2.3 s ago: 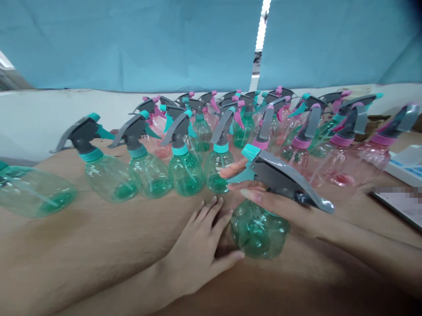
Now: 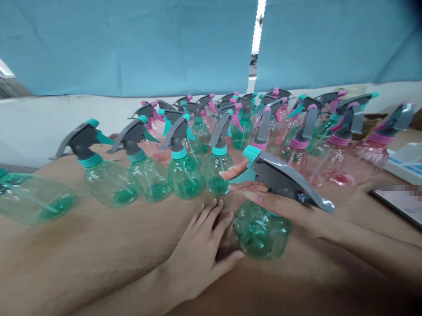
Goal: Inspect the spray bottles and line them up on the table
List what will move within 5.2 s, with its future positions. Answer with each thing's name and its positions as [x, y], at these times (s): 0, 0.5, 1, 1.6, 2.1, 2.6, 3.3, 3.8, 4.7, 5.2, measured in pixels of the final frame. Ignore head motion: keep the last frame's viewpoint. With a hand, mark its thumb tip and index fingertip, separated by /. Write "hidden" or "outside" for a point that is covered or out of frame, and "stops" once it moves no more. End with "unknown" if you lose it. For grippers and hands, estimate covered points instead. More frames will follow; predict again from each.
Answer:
right hand: [244, 195]/[226, 167] [243, 194]/[227, 173] [240, 196]/[228, 175] [255, 199]/[246, 189] [246, 194]/[246, 190] [246, 194]/[234, 180] [246, 195]/[232, 201] [248, 195]/[236, 193] unknown

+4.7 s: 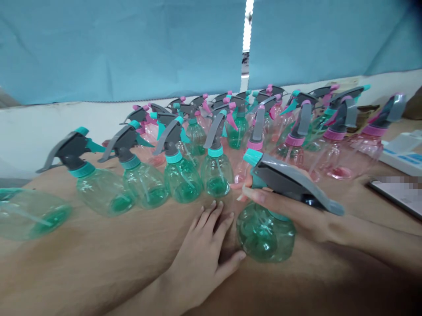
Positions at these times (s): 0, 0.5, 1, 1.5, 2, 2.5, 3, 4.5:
green spray bottle with grey head: [265, 222] [267, 224] [224, 257] outside [26, 265] [38, 231] [50, 219] [56, 203]
green spray bottle with grey head: [101, 185] [101, 185] [101, 185] [101, 185] [101, 185] [101, 185] [104, 195] [106, 287]
left hand: [243, 256]/[233, 217] [247, 266]/[235, 212] [234, 302]/[211, 227] outside/[63, 288] [17, 280]/[14, 252] [31, 241]/[21, 220] [42, 225]/[38, 203] outside/[116, 243]

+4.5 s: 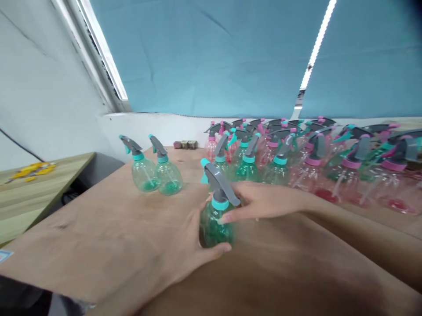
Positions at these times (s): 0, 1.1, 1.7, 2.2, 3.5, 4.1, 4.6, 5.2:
green spray bottle with grey head: [218, 217] [322, 220] [330, 207] [336, 208] stops
left hand: [227, 244]/[214, 198] [340, 269]/[300, 205] [302, 251]/[287, 208] [298, 244]/[288, 211] [294, 240]/[286, 213] stops
right hand: [222, 223]/[210, 206] [318, 186]/[314, 182] [319, 181]/[309, 187] [329, 177]/[327, 196] [324, 184]/[307, 178] [325, 184]/[316, 185] unknown

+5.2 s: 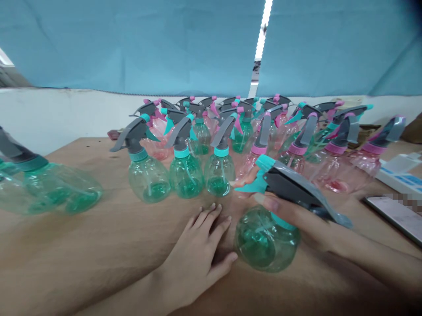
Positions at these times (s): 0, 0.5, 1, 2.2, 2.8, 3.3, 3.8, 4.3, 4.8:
right hand: [254, 199]/[242, 192] [251, 198]/[233, 194] [251, 199]/[238, 201] [254, 200]/[235, 193] [257, 196]/[247, 205] [255, 194]/[238, 179] [253, 194]/[237, 180] [256, 196]/[239, 179] [253, 197]/[237, 185]

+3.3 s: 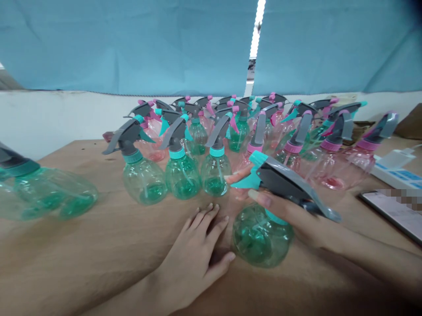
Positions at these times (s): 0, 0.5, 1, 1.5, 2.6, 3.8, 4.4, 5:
right hand: [249, 194]/[232, 179] [247, 194]/[232, 180] [250, 196]/[233, 179] [247, 197]/[231, 185] [257, 199]/[248, 205] [251, 193]/[235, 182] [249, 197]/[233, 182] [266, 207]/[254, 205]

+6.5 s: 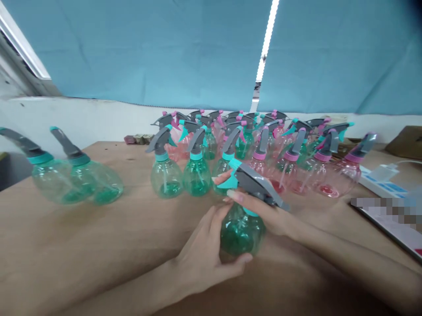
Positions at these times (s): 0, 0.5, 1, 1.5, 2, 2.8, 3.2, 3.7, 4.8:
green spray bottle with grey head: [243, 221] [154, 234] [109, 225] [126, 190] [130, 183] [132, 179] stops
green spray bottle with grey head: [166, 173] [166, 173] [166, 173] [166, 173] [166, 173] [165, 176] [161, 189] [188, 234] [284, 222]
left hand: [242, 253]/[235, 204] [170, 251]/[155, 210] [126, 230]/[112, 205] [132, 196]/[119, 181] [132, 189]/[118, 175] [134, 185]/[116, 172] [131, 204]/[119, 187] [204, 268]/[190, 210] [266, 278]/[252, 210]
right hand: [229, 194]/[221, 182] [120, 210]/[119, 198] [96, 228]/[114, 198] [165, 175]/[176, 165] [156, 178]/[174, 157] [152, 179]/[175, 155] [150, 200]/[165, 168] [195, 218]/[190, 185] [271, 194]/[266, 198]

